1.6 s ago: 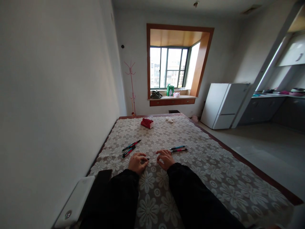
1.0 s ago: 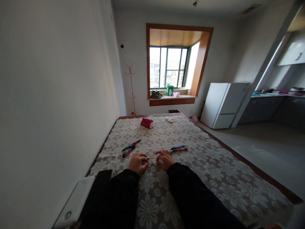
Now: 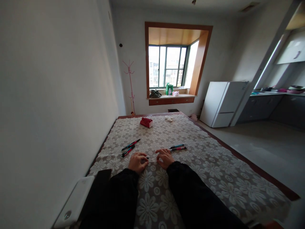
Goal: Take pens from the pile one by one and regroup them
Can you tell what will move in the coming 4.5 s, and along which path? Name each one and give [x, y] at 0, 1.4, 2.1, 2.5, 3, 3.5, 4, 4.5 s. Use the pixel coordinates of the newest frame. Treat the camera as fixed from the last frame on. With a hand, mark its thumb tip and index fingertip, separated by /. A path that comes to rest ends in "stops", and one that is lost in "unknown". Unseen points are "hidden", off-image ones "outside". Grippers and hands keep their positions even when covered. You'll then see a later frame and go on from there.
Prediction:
right hand: [158, 161]/[157, 161] [158, 158]/[157, 159] [158, 158]/[157, 158] [159, 157]/[158, 158] [157, 158]/[156, 158] [160, 155]/[158, 156] [158, 156]/[157, 157] [153, 160]/[153, 157]

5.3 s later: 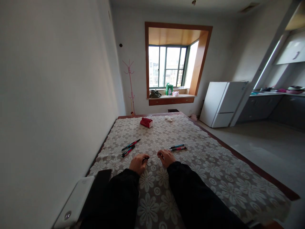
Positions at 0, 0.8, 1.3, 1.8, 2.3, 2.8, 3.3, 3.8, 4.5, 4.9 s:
blue pen barrel: hidden hidden hidden [163, 152] [162, 152] [153, 163] [152, 164] [155, 160] [153, 161] [162, 151]
right hand: [160, 156]/[158, 156] [160, 156]/[158, 156] [161, 154]/[159, 153] [166, 152]/[164, 153] [166, 154]/[162, 152] [155, 163]/[151, 163] [154, 164]/[151, 164] [157, 160]/[154, 160] [157, 162]/[153, 160] [160, 153]/[159, 148]

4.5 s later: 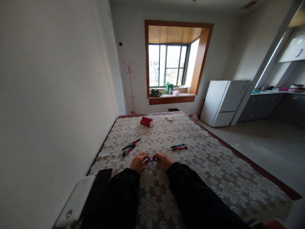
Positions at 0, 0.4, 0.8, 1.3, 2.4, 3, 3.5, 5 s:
blue pen barrel: [153, 160] [162, 150] [162, 150] [160, 153] [160, 155] [156, 159] hidden [154, 156]
left hand: [149, 160]/[151, 159] [147, 158]/[150, 159] [146, 158]/[148, 154] [146, 158]/[150, 155] [146, 159]/[150, 156] [149, 162]/[152, 158] [150, 162]/[153, 159] [146, 154]/[146, 160]
right hand: [157, 161]/[153, 160] [160, 152]/[160, 148] [161, 150]/[158, 149] [161, 154]/[157, 152] [160, 156]/[157, 155] [157, 162]/[154, 158] [155, 160]/[154, 161] [157, 157]/[155, 156]

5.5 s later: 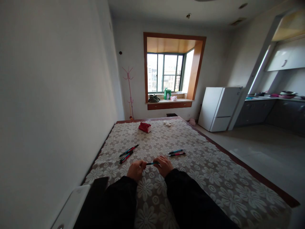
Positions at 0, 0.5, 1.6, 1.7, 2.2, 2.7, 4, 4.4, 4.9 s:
blue pen barrel: [152, 163] [153, 163] [152, 159] [156, 158] [177, 155] stops
black grip section of blue pen: [148, 164] [147, 163] [146, 161] [149, 160] [172, 156] [171, 156] hidden hidden hidden
red pen barrel: [127, 156] [127, 156] [127, 156] [127, 156] [127, 156] [130, 158] [151, 164] [152, 164] [154, 167]
black grip section of red pen: hidden hidden hidden hidden hidden [133, 153] [145, 161] [145, 164] [149, 167]
left hand: [145, 162]/[145, 168] [146, 163]/[146, 167] [145, 163]/[145, 162] [144, 163]/[144, 159] [130, 160]/[127, 155] [130, 162]/[130, 159] [151, 166]/[149, 165] [148, 167]/[147, 164] [147, 166]/[146, 169]
right hand: [154, 164]/[154, 164] [153, 165]/[153, 164] [159, 156]/[159, 157] [162, 155]/[163, 155] [184, 152]/[182, 152] [181, 155]/[180, 154] [155, 168]/[154, 165] [157, 164]/[157, 166] [158, 165]/[160, 170]

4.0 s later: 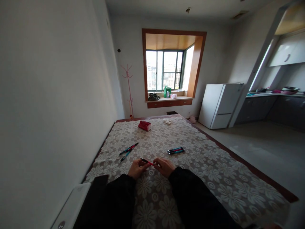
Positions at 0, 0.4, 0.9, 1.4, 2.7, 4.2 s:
black grip section of red pen: [144, 160] [145, 162] [149, 165] [147, 166] [150, 166] [148, 163]
left hand: [150, 164]/[149, 164] [147, 165]/[147, 162] [146, 164]/[146, 167] [146, 164]/[143, 171] [147, 167]/[146, 171] [146, 162]/[146, 168]
right hand: [155, 167]/[153, 163] [157, 162]/[157, 165] [158, 163]/[160, 168] [157, 164]/[159, 168] [156, 166]/[157, 168] [156, 164]/[155, 164]

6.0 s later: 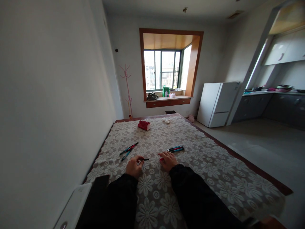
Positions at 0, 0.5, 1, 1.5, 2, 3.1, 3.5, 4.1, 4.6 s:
red pen barrel: [162, 159] [161, 160] [159, 163] [157, 166] hidden [159, 162] [162, 156] stops
black grip section of red pen: [145, 160] [146, 160] [145, 160] [149, 166] [148, 163] stops
left hand: [143, 162]/[144, 160] [145, 162]/[146, 160] [143, 163]/[143, 161] [150, 169]/[151, 167] [147, 165]/[148, 165] [144, 164]/[147, 162] [143, 164]/[148, 164] [147, 167]/[150, 164] [147, 166]/[149, 166]
right hand: [162, 161]/[158, 157] [159, 161]/[159, 161] [159, 164]/[158, 164] [156, 166]/[156, 167] [160, 163]/[159, 163] [159, 160]/[158, 161] [164, 157]/[162, 157] [161, 164]/[158, 160] [161, 162]/[159, 162]

